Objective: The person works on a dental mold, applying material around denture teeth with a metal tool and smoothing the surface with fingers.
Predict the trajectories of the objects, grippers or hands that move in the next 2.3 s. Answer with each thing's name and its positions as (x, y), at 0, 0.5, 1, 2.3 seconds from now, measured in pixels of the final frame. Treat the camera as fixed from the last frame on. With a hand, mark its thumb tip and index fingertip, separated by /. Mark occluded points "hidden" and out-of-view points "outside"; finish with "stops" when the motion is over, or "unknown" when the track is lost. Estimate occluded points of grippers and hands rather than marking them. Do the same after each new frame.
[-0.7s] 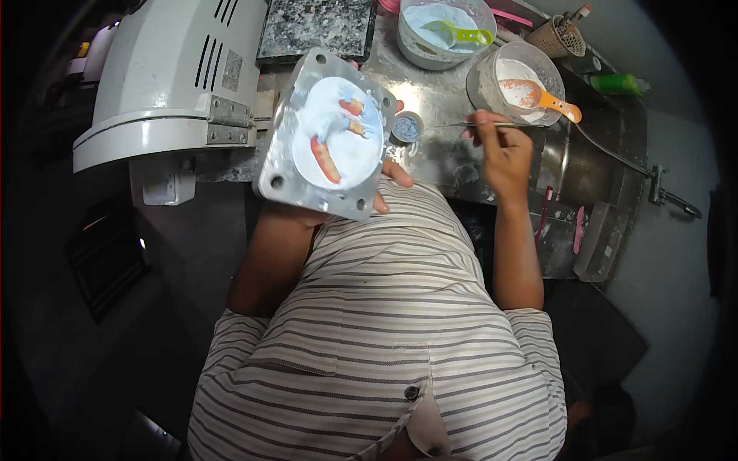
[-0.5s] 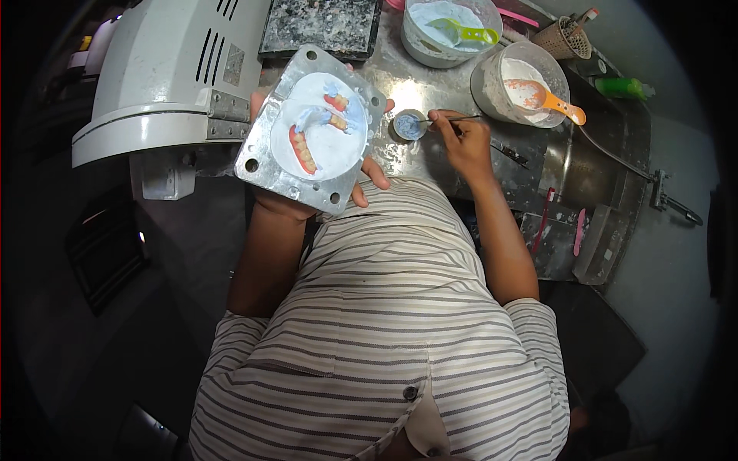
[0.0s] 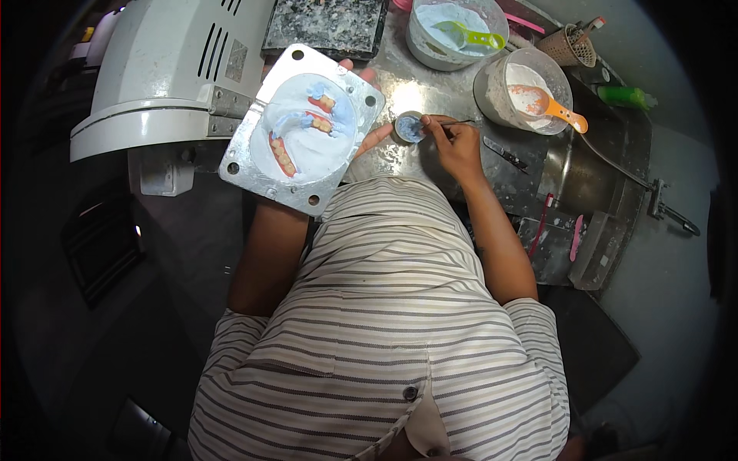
square metal dental flask with denture teeth: (303, 128) (320, 127) (347, 145) (343, 158)
thin metal dental spatula: (447, 123) (484, 123) (501, 171) (511, 206)
left hand: (283, 80)/(338, 62) (239, 100)/(331, 63) (250, 101)/(377, 79) (245, 104)/(386, 91)
right hand: (426, 119)/(425, 125) (494, 110)/(467, 117) (519, 187)/(482, 149) (506, 234)/(484, 183)

